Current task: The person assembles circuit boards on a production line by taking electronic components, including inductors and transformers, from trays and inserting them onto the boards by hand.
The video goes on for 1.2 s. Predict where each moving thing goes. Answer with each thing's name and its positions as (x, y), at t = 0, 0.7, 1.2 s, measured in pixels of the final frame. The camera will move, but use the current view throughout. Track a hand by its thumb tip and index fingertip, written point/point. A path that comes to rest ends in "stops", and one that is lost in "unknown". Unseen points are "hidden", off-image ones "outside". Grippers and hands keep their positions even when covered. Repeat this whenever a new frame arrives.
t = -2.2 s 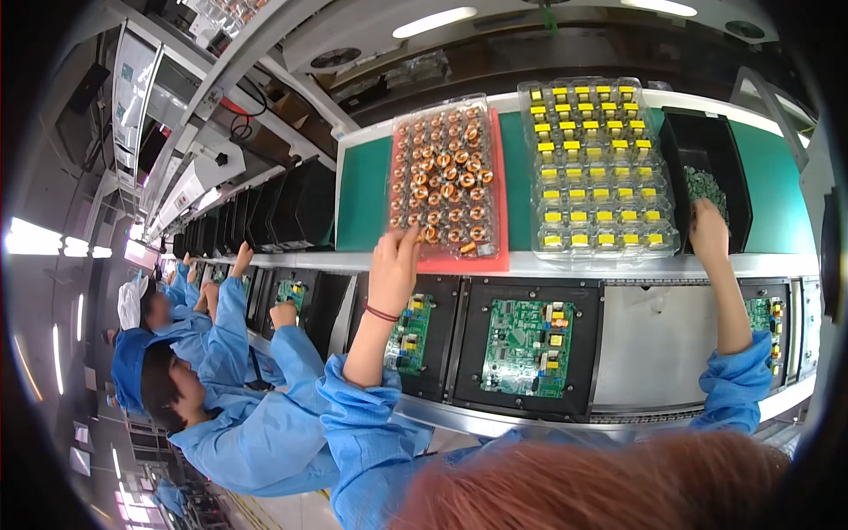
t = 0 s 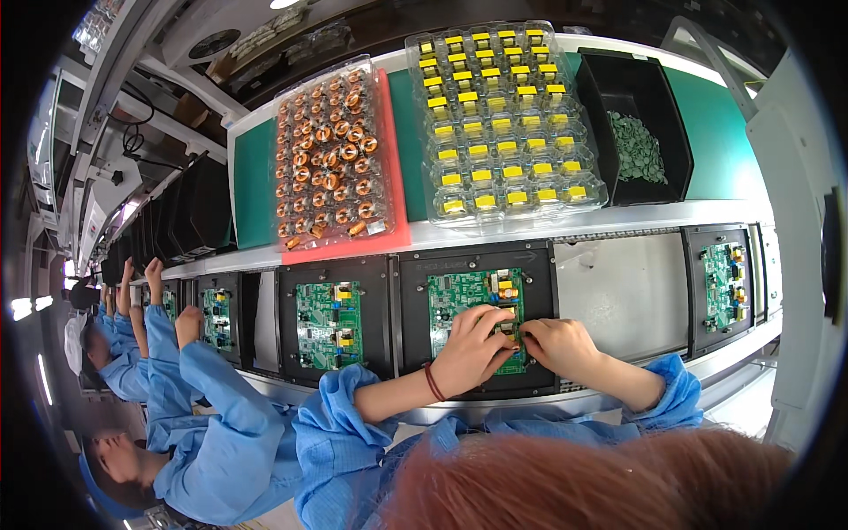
left hand: (508, 355)/(507, 344) (521, 354)/(522, 346) (525, 350)/(524, 346)
right hand: (527, 341)/(528, 333) (533, 341)/(538, 337) (557, 315)/(555, 300)

